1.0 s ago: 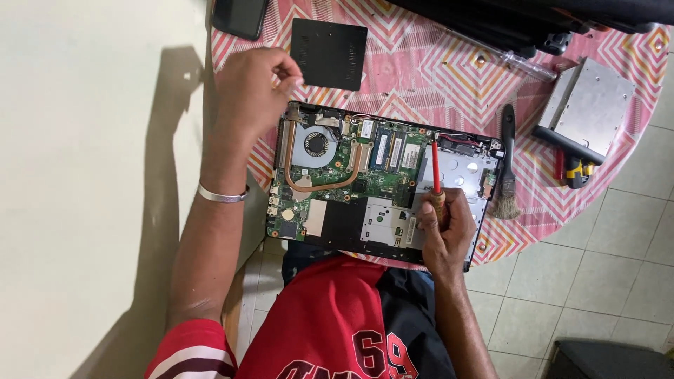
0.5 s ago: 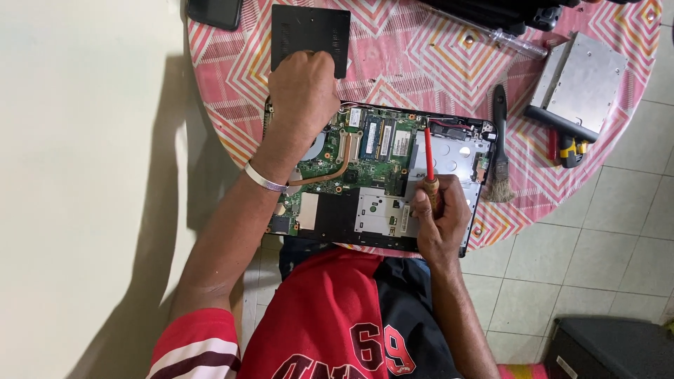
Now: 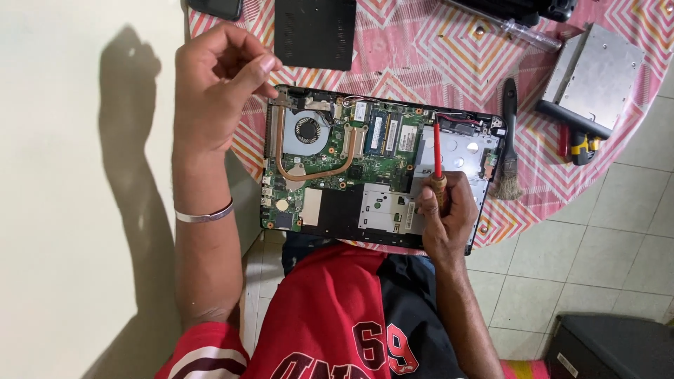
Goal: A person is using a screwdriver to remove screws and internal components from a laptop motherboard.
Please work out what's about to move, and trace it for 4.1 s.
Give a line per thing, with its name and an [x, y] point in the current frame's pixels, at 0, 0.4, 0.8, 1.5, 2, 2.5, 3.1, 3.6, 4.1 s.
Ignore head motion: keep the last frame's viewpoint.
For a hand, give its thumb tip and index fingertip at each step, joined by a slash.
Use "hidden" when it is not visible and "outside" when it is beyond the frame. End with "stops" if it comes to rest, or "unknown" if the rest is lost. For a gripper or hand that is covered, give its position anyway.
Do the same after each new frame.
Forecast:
red-shaft screwdriver with amber handle: [438, 175] [434, 174] [431, 177] [371, 192] [370, 191] [378, 195] [430, 191] [484, 146] [490, 142]
tiny screw: hidden hidden hidden [324, 151] [327, 145] [335, 149] [393, 142] hidden hidden
left hand: [274, 65]/[266, 56] [239, 114]/[232, 109] [294, 134]/[288, 131] [320, 145]/[319, 139] [324, 145]/[324, 138] [329, 148]/[331, 143] [386, 137]/[396, 135] [411, 112]/[434, 107] [415, 123]/[426, 117]
right hand: [425, 187]/[427, 184] [426, 186]/[420, 182] [421, 189]/[420, 183] [377, 210]/[376, 181] [379, 208]/[378, 179] [386, 210]/[385, 182] [434, 205]/[439, 186] [484, 150]/[513, 138] [485, 149]/[526, 137]

